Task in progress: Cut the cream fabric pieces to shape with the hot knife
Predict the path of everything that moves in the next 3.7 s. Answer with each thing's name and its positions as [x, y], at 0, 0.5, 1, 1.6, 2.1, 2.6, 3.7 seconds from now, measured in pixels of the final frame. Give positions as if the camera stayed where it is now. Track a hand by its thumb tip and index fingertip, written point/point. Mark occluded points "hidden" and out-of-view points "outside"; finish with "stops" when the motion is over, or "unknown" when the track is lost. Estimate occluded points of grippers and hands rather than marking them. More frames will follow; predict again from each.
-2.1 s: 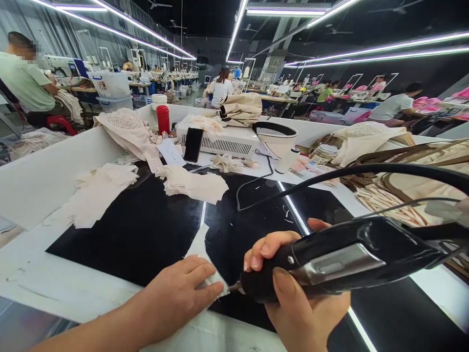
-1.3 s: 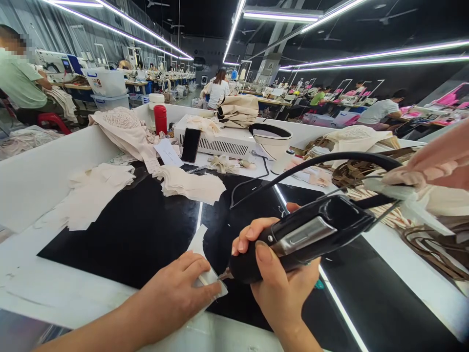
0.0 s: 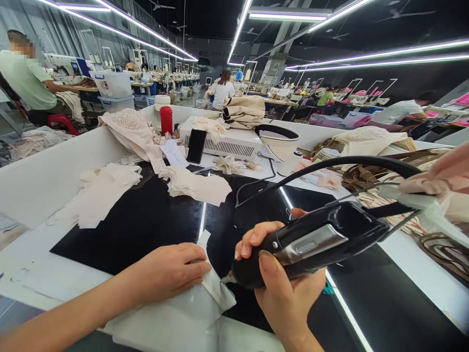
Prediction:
black hot knife: [309, 244] [309, 244] [310, 246] [289, 231] [278, 223] [275, 223] [274, 216]
left hand: [202, 282]/[208, 277] [203, 304]/[215, 285] [202, 305]/[214, 285] [204, 307]/[216, 286] [206, 309]/[216, 287] [203, 263]/[211, 262] [196, 278]/[206, 273]
right hand: [260, 251]/[292, 217] [259, 249]/[290, 217] [258, 251]/[290, 218] [249, 234]/[277, 209] [240, 225]/[271, 203] [240, 228]/[268, 207] [239, 220]/[268, 199]

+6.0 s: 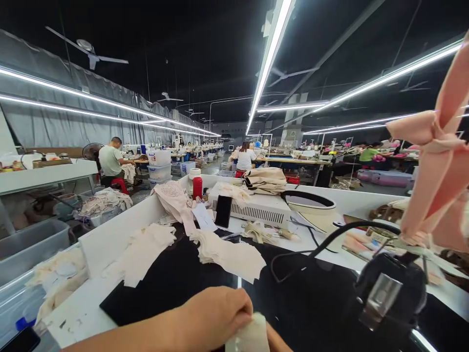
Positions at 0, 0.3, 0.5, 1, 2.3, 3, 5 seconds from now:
cream fabric piece: [249, 337] [225, 303] [216, 286] [228, 255] [223, 251] stops
left hand: [244, 325]/[245, 325] [217, 296]/[216, 284] [209, 279]/[200, 275] [207, 242]/[212, 244] [212, 253]/[208, 236] unknown

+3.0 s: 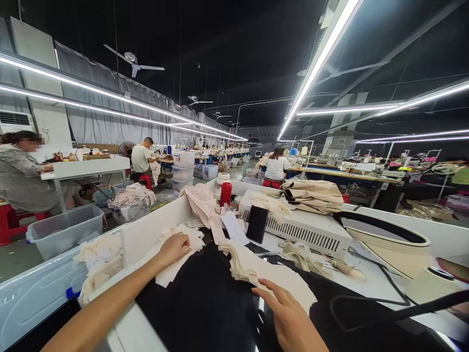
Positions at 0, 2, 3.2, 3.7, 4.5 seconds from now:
right hand: [279, 316]/[250, 294] outside outside/[395, 336] outside/[384, 338] outside/[388, 339]

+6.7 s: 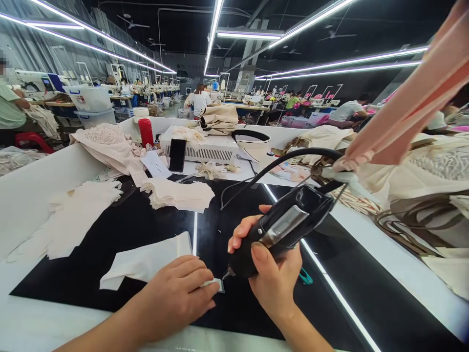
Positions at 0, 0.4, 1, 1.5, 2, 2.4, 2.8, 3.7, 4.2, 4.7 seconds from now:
black hot knife: [282, 229] [276, 230] [275, 230] [283, 239] [288, 241] [294, 242] [282, 226] [282, 227] [283, 231] [286, 236]
left hand: [215, 300]/[217, 293] [213, 304]/[213, 292] [212, 303]/[214, 292] [212, 303]/[214, 292] [199, 282]/[206, 289] [201, 284]/[206, 291] stops
right hand: [253, 244]/[262, 217] [246, 247]/[255, 219] [244, 246]/[255, 220] [253, 255]/[260, 225] [256, 259]/[264, 227] [259, 260]/[267, 227] [248, 240]/[259, 213] [250, 239]/[261, 214] [248, 245]/[257, 219] [249, 249]/[258, 222]

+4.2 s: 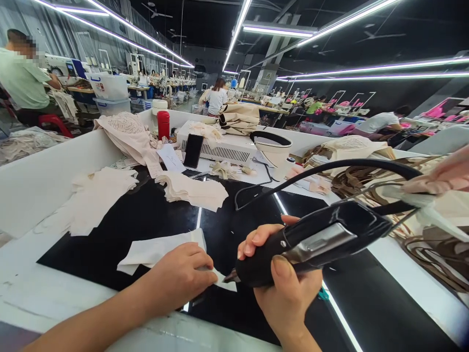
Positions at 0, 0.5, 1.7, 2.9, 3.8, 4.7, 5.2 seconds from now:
black hot knife: [314, 243] [317, 249] [300, 221] [257, 204] [259, 209] [263, 215] [259, 224]
cream fabric piece: [171, 246] [171, 246] [196, 255] [181, 275] [180, 276] stops
left hand: [210, 279]/[216, 288] [211, 280]/[215, 289] [186, 262]/[193, 267] [195, 280]/[208, 260] [196, 282]/[200, 264] [194, 283]/[204, 264] [195, 282]/[214, 258]
right hand: [272, 252]/[282, 226] [273, 256]/[282, 230] [264, 228]/[281, 219] [220, 217]/[239, 214] [226, 218]/[241, 215] [226, 225]/[239, 221] [224, 234]/[235, 226]

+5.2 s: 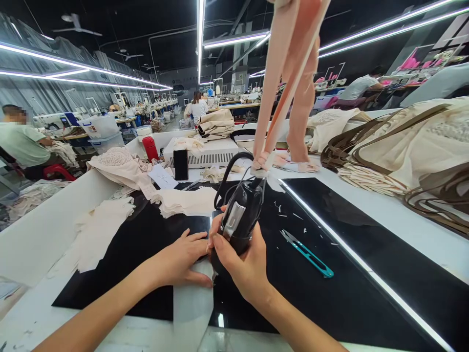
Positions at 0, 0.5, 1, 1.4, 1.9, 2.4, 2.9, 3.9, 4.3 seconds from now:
black hot knife: [240, 219] [244, 213] [253, 224] [263, 223] [285, 241] [294, 238] [244, 201] [233, 203] [241, 204]
cream fabric piece: [193, 294] [195, 293] [199, 298] [198, 291] [199, 293] [200, 298] stops
left hand: [209, 294]/[222, 265] [208, 296]/[215, 269] [190, 288]/[201, 296] [188, 272]/[205, 271] [195, 269]/[206, 270] [199, 272]/[208, 273] [200, 273]/[210, 276] stops
right hand: [212, 236]/[221, 226] [215, 230]/[225, 222] [221, 237]/[234, 228] [231, 237]/[243, 218] [249, 251]/[256, 230] [254, 248]/[261, 229] [218, 211]/[231, 198] [208, 213]/[220, 200] [215, 215]/[227, 202]

